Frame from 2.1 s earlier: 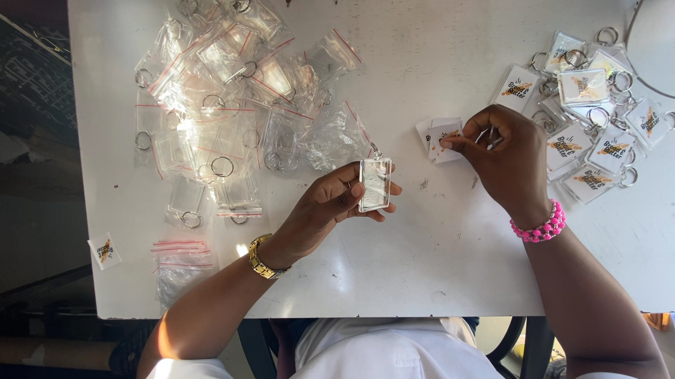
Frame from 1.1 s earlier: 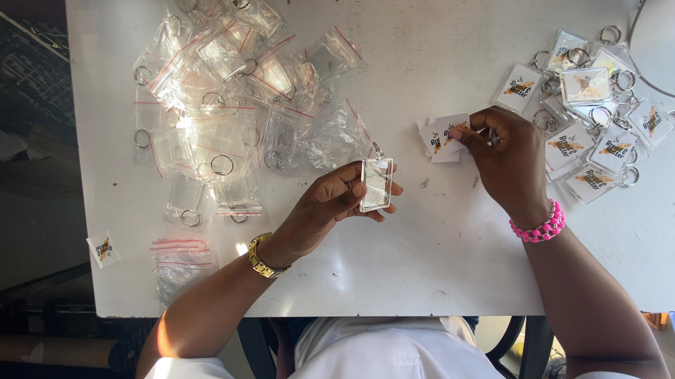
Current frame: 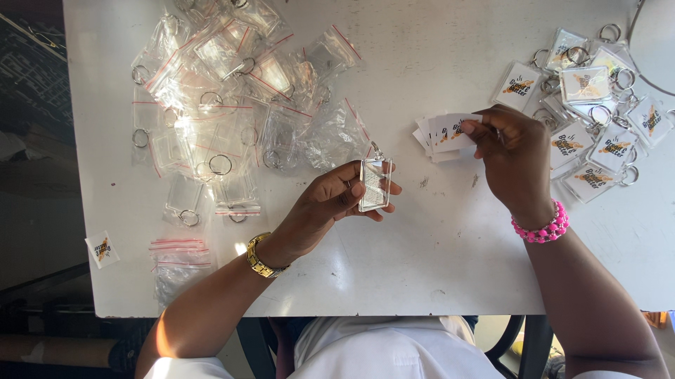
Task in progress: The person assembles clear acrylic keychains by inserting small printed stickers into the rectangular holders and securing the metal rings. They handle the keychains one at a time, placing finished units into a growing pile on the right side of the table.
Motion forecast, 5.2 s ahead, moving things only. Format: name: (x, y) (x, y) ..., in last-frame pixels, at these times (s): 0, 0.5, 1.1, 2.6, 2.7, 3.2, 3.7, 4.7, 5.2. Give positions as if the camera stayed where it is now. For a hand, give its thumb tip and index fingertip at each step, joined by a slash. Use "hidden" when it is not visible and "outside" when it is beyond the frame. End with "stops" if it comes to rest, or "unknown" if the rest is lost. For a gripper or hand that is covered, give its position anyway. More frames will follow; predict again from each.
printed Bread & Butter paper insert: (456, 132) (457, 134) (460, 133) (400, 179) (401, 179) (398, 184) (388, 194) (373, 198) (385, 191)
clear acrylic cover plate: hidden hidden hidden (444, 184) (444, 184) (434, 189) (432, 196) (420, 204) (428, 192)
left hand: (361, 188)/(389, 169) (362, 190)/(390, 169) (362, 189)/(390, 170) (369, 182)/(376, 171) (365, 180)/(377, 172) (354, 170)/(372, 169) (359, 176)/(375, 171) (376, 200)/(373, 196) (377, 196)/(378, 198)
right hand: (465, 123)/(469, 140) (463, 125)/(461, 124) (466, 124)/(468, 131) (405, 182)/(416, 195) (408, 183)/(418, 193) (403, 186)/(412, 198) (392, 200)/(400, 195) (390, 215)/(391, 205) (401, 194)/(400, 199)

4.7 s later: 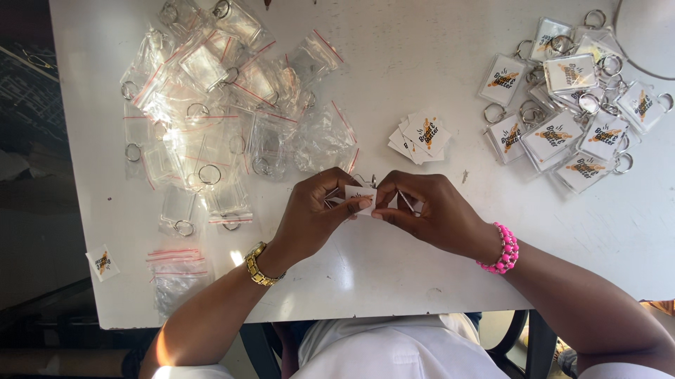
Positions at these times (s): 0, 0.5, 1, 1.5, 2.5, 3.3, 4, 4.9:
clear acrylic keychain holder with metal ring: (356, 198) (359, 198) (361, 197) (358, 197) (359, 191) (374, 189) (374, 195) (375, 197)
printed Bread & Butter paper insert: (361, 199) (373, 191) (371, 194) (371, 189) (379, 191) (377, 192) (374, 198) (375, 198)
clear acrylic cover plate: (407, 202) (414, 190) (416, 196) (422, 194) (421, 181) (413, 187) (412, 196) (405, 201)
left hand: (364, 201)/(361, 197) (365, 197)/(366, 199) (363, 200)/(357, 203) (364, 197)/(362, 201) (353, 184)/(364, 163) (357, 192)/(360, 170) (361, 196)/(363, 175) (360, 200)/(360, 184)
right hand: (378, 215)/(378, 205) (387, 194)/(387, 198) (384, 200)/(389, 197) (389, 191)/(386, 194) (384, 197)/(396, 191) (382, 197)/(389, 195) (385, 193)/(392, 201) (377, 209)/(386, 216)

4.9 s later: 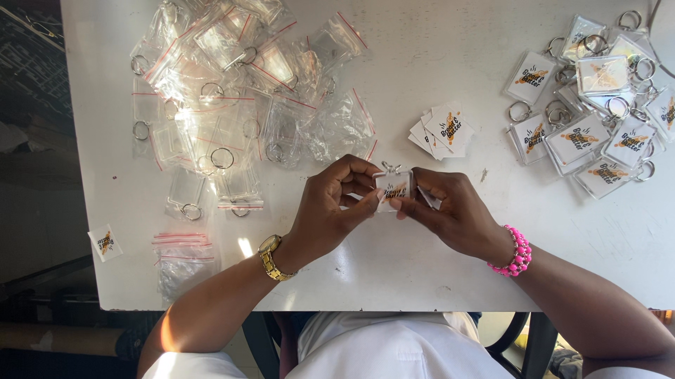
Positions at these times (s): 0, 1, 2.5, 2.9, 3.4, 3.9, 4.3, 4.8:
clear acrylic keychain holder with metal ring: (393, 191) (404, 185) (403, 180) (406, 182) (402, 193) (392, 196) (398, 207) (393, 199)
printed Bread & Butter paper insert: (393, 192) (404, 185) (403, 180) (406, 182) (402, 193) (392, 197) (398, 208) (393, 200)
clear acrylic cover plate: (425, 197) (435, 187) (436, 193) (443, 185) (445, 196) (437, 200) (433, 200) (428, 200)
left hand: (379, 193)/(379, 177) (396, 213)/(393, 160) (392, 211)/(390, 157) (391, 210)/(394, 161) (393, 214)/(391, 169) (392, 207)/(380, 197) (397, 220)/(386, 210) (389, 209)/(379, 204)
right hand: (395, 203)/(403, 211) (402, 187)/(408, 200) (400, 196)/(402, 191) (409, 182)/(413, 197) (408, 190)/(425, 206) (405, 197)/(405, 201) (410, 190)/(423, 217) (405, 191)/(412, 213)

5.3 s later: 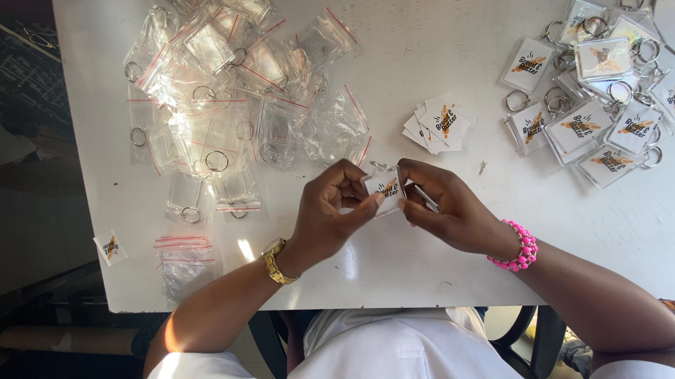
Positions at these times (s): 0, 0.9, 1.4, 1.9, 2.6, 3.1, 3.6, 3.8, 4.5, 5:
clear acrylic keychain holder with metal ring: (384, 192) (315, 178) (317, 185) (341, 178) (383, 193) (388, 192) (392, 195) (392, 195) (398, 198) (396, 210)
printed Bread & Butter paper insert: (384, 192) (315, 179) (317, 186) (341, 178) (385, 192) (388, 192) (392, 195) (392, 195) (398, 198) (396, 210)
clear acrylic cover plate: (425, 197) (444, 175) (421, 194) (418, 177) (397, 187) (398, 182) (396, 187) (395, 189) (403, 195) (396, 211)
left hand: (375, 195)/(367, 188) (321, 171)/(336, 178) (322, 178)/(337, 189) (337, 168)/(355, 178) (374, 193)/(382, 178) (383, 198)/(383, 181) (384, 203)/(386, 190) (384, 202)/(386, 190) (385, 210)/(398, 195) (382, 217)/(388, 215)
right hand: (402, 207)/(393, 204) (444, 169)/(424, 142) (410, 187)/(403, 173) (426, 188)/(423, 153) (393, 201)/(400, 178) (396, 194)/(409, 164) (398, 194)/(411, 171) (398, 195)/(410, 173) (399, 202)/(418, 195) (385, 215)/(406, 210)

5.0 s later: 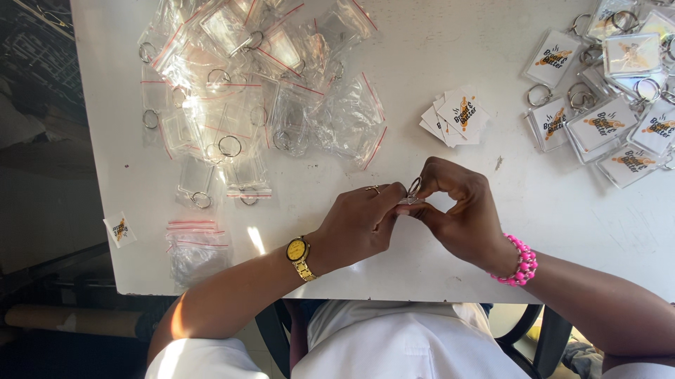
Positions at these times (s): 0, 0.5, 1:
left hand: (394, 209)/(400, 207) (400, 202)/(404, 197) (397, 195)/(406, 184)
right hand: (398, 206)/(420, 202) (402, 203)/(425, 200) (403, 202)/(437, 148)

